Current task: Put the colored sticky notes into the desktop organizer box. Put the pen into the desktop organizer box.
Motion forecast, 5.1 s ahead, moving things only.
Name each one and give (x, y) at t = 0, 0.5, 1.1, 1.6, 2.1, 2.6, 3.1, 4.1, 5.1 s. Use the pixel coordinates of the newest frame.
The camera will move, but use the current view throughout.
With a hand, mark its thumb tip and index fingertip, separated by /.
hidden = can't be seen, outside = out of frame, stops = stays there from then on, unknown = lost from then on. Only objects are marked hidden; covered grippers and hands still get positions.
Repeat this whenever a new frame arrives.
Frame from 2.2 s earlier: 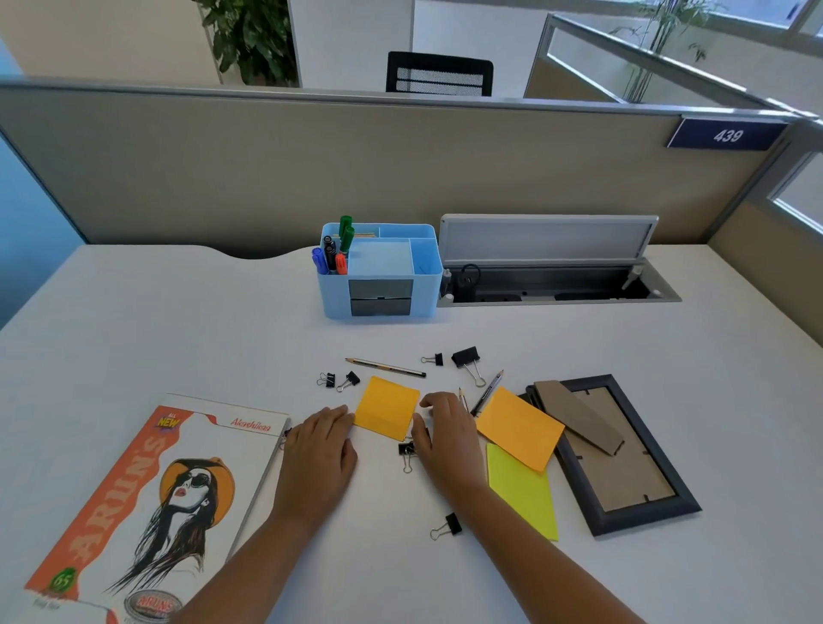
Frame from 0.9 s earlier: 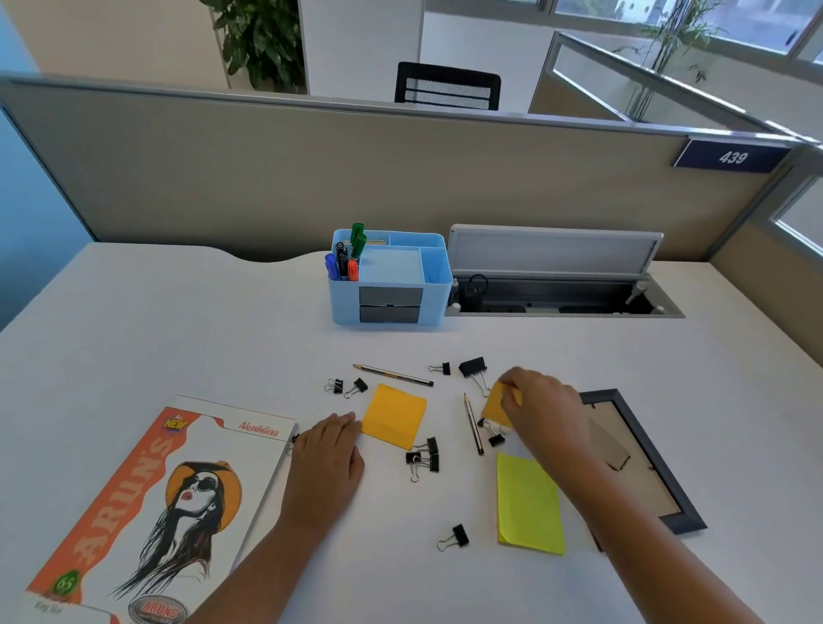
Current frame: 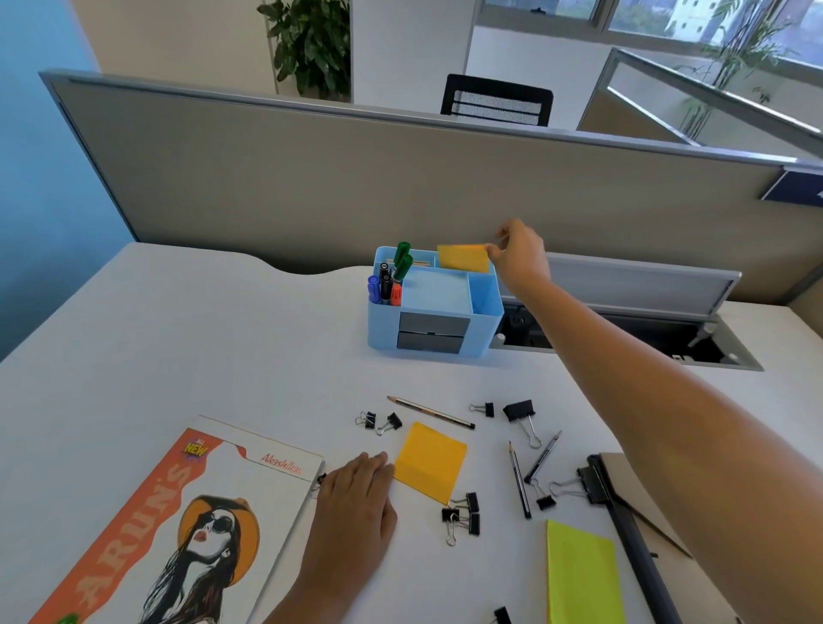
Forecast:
orange square sticky note pad: (430, 462) (427, 461) (428, 456) (478, 290) (469, 249) (467, 262) (467, 262) (467, 262) hidden
yellow-green sticky note pad: (584, 575) (584, 575) (584, 575) (584, 575) (584, 575) (584, 575) (571, 590) (479, 250) (464, 264)
right hand: (490, 243)/(498, 235) (428, 481)/(446, 428) (441, 434)/(452, 440) (506, 285)/(499, 266) (494, 238)/(483, 235) (486, 404)/(477, 378) (542, 606)/(529, 491) (497, 231)/(484, 228) (499, 395)/(503, 393)

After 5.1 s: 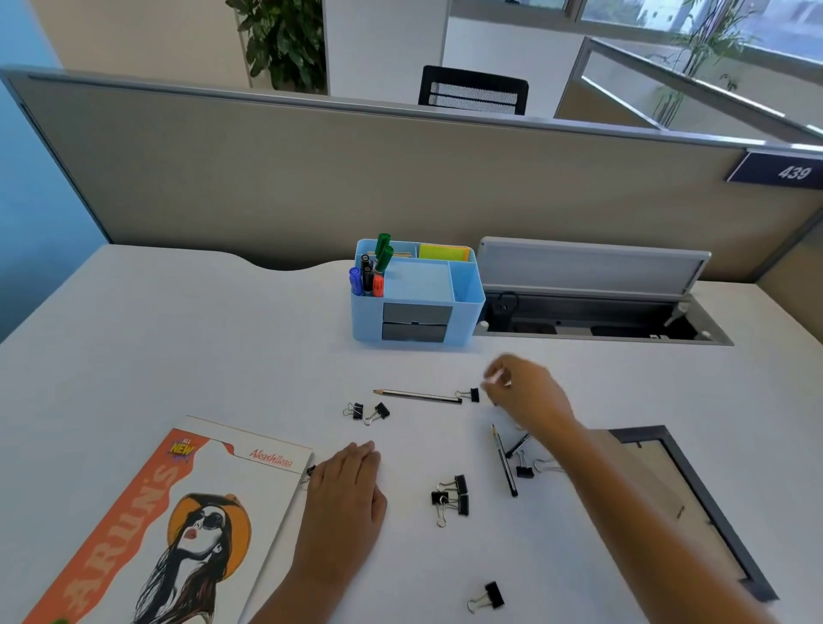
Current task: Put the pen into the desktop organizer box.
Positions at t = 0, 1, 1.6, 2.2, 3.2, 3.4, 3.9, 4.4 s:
striped pencil with black end: (504, 461) (483, 268) hidden hidden hidden hidden hidden hidden
long striped pencil with black end: (418, 395) (418, 395) (406, 397) (473, 287) hidden hidden hidden hidden
short dark pencil: (518, 444) (518, 444) (518, 444) (518, 444) (512, 434) (504, 429) (479, 298) hidden
right hand: (482, 379)/(487, 377) (499, 247)/(502, 247) (400, 395)/(399, 386) (474, 274)/(477, 275) (533, 423)/(528, 418) (525, 420)/(519, 414) (502, 289)/(501, 305) (408, 352)/(408, 350)

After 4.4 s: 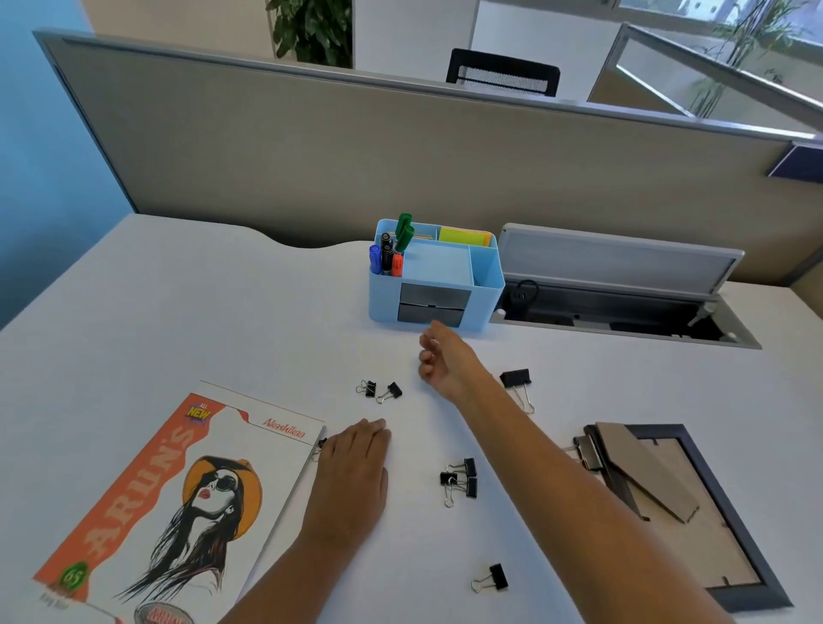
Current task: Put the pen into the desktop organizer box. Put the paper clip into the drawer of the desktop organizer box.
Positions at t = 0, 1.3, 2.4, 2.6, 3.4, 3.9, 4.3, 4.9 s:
small black binder clip: (393, 391) (393, 391) (449, 304) (447, 314) stops
small black binder clip: (321, 444) hidden (334, 425) (363, 380) (418, 317) stops
small black binder clip: (369, 389) (369, 389) (369, 389) (369, 389) (369, 389) (378, 376) (428, 287) (430, 316)
translucent gray upper drawer: (433, 296) (435, 321) stops
left hand: (370, 464)/(383, 441) (325, 495)/(332, 443) (332, 446)/(326, 438) (370, 387)/(361, 381) (406, 319)/(397, 315) (383, 387)/(384, 374) (439, 293)/(432, 260) (462, 521)/(458, 454)
right hand: (425, 334)/(424, 331) (422, 349)/(430, 354) (439, 304)/(449, 290) (451, 304)/(465, 291) (469, 394)/(468, 398) (469, 395)/(469, 401) (470, 394)/(470, 400) (538, 376)/(513, 394)

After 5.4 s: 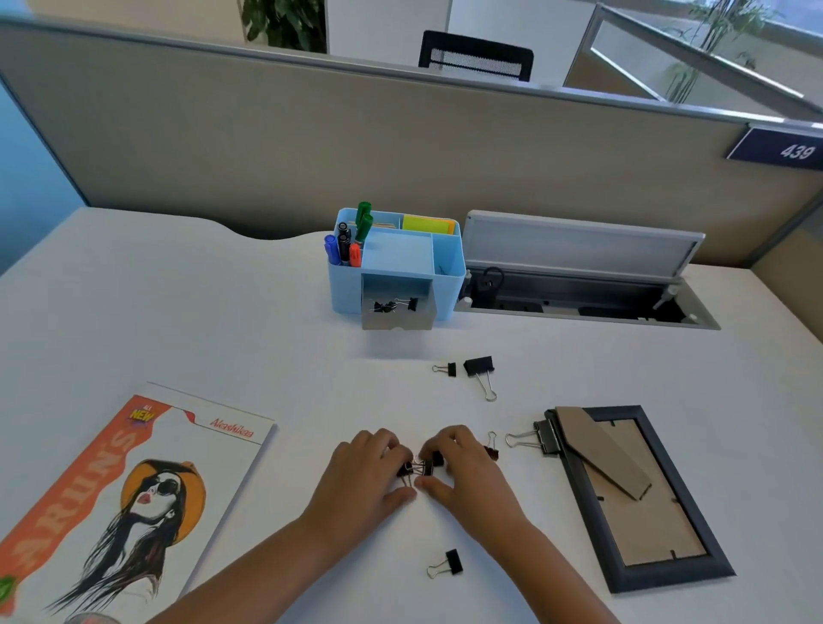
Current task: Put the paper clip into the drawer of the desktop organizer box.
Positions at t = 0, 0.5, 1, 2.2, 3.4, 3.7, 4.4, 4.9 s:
small black binder clip: (405, 470) (380, 444) (378, 462) (375, 325) hidden hidden hidden hidden
small black binder clip: (436, 459) (434, 451) (418, 295) hidden hidden hidden hidden hidden
small black binder clip: (434, 470) (434, 470) (434, 470) (434, 470) (425, 443) (417, 437) (395, 303) hidden
left hand: (415, 500)/(408, 470) (388, 456)/(383, 438) (395, 463)/(371, 465) (387, 319)/(376, 322) (404, 431)/(398, 430) (395, 425)/(389, 423) (378, 293)/(373, 300) (415, 360)/(418, 349)
right hand: (415, 473)/(418, 450) (417, 457)/(428, 446) (407, 293)/(422, 284) (461, 484)/(449, 467) (469, 479)/(456, 453) (468, 480)/(456, 455) (467, 480)/(454, 451) (479, 479)/(475, 428)

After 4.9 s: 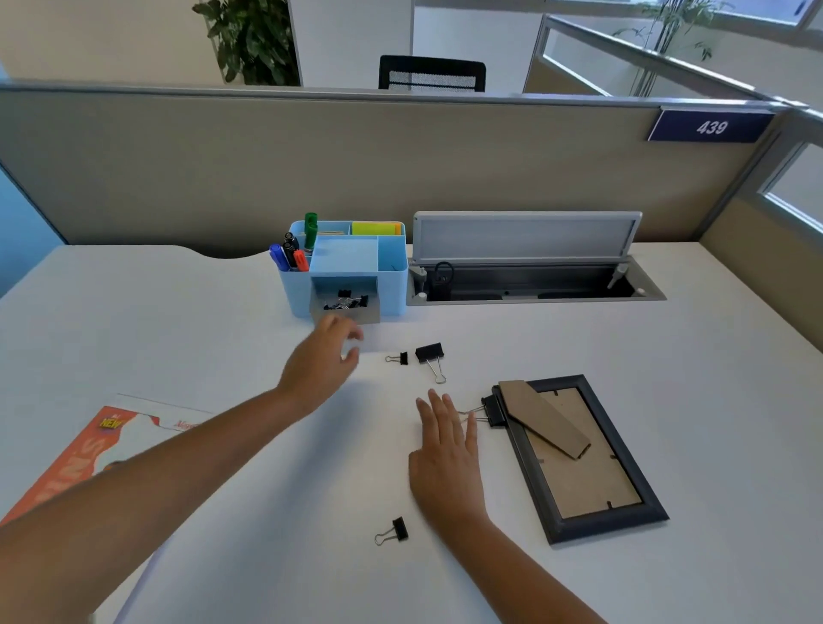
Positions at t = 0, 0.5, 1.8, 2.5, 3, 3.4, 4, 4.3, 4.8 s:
small black binder clip: hidden hidden hidden hidden hidden (417, 426) (376, 321) hidden hidden
left hand: (358, 348)/(361, 338) (413, 519)/(400, 497) (294, 417)/(282, 385) (275, 421)/(275, 412) (274, 421)/(276, 412) (273, 422)/(275, 415) (275, 429)/(276, 411) (282, 437)/(277, 408) (276, 426)/(275, 405)
right hand: (426, 453)/(423, 407) (432, 446)/(422, 393) (421, 437)/(418, 396) (432, 441)/(411, 410) (421, 448)/(403, 433) (419, 451)/(399, 440) (381, 324)/(390, 300) (372, 281)/(384, 265) (401, 389)/(386, 373)

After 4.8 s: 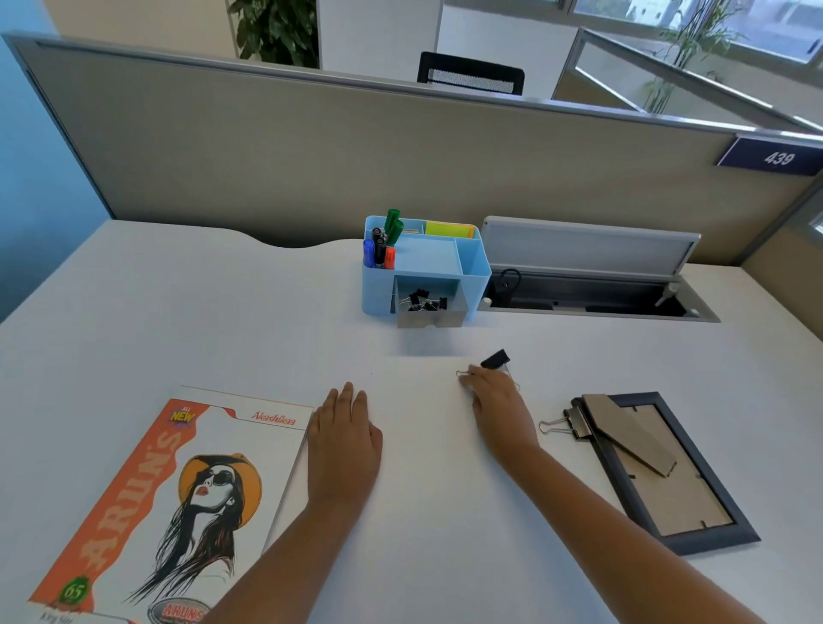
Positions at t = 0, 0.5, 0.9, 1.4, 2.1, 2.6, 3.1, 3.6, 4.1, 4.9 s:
small black binder clip: (471, 374) (466, 374) (441, 302) hidden hidden hidden hidden hidden hidden hidden
medium black binder clip: (495, 360) (495, 360) (495, 360) hidden hidden hidden (491, 342) (427, 324) stops
large black binder clip: (577, 422) (577, 422) (577, 422) (577, 422) (577, 422) (577, 422) (566, 419) (555, 416) (544, 412) (483, 362)
translucent gray upper drawer: (430, 306) (430, 306) (430, 306) (425, 295) (425, 286) stops
translucent gray lower drawer: hidden hidden hidden (413, 310) (418, 316) (423, 334) stops
right hand: (481, 397)/(464, 379) (458, 373)/(456, 367) (437, 274)/(445, 261) (425, 323)/(425, 304) (426, 346)/(417, 316) (465, 358)/(452, 325) (477, 344)/(484, 325) (464, 319)/(469, 295) (541, 420)/(533, 410) (468, 345)/(476, 338)

